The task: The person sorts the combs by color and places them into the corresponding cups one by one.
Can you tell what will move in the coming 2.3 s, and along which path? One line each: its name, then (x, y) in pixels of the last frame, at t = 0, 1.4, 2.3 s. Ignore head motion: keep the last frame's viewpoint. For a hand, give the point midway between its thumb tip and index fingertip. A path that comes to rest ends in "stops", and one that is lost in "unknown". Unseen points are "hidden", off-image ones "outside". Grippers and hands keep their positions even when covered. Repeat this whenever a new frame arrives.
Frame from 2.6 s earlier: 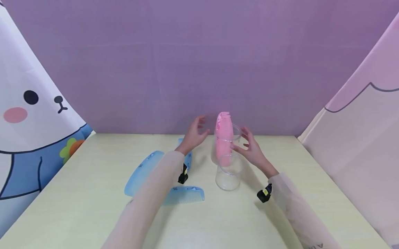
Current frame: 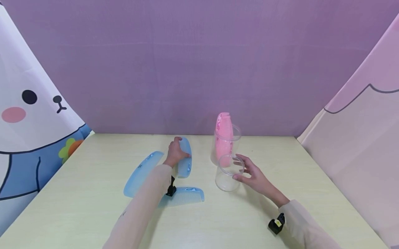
blue plastic comb: (185, 158) (187, 142) (199, 126)
left hand: (184, 147) (181, 131) (194, 118)

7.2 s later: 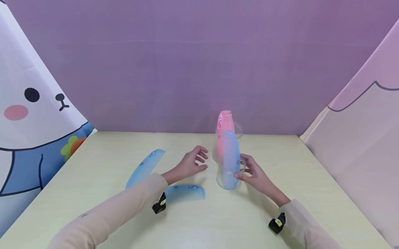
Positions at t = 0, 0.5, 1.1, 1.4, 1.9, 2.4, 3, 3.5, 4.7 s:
blue plastic comb: (176, 194) (176, 194) (176, 194) (172, 198) (172, 198) (173, 195) (176, 189) (181, 179) (204, 133)
left hand: (206, 160) (197, 179) (191, 191) (189, 193) (190, 192) (190, 187) (191, 178) (192, 166) (196, 124)

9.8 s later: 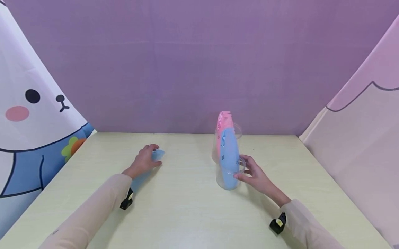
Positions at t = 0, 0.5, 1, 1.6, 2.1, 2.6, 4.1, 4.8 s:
blue plastic comb: (145, 174) (145, 173) (144, 173) (142, 171) (145, 166) (154, 157) (205, 134) (225, 142)
left hand: (158, 155) (154, 156) (153, 156) (150, 151) (152, 143) (158, 135) (196, 117) (217, 126)

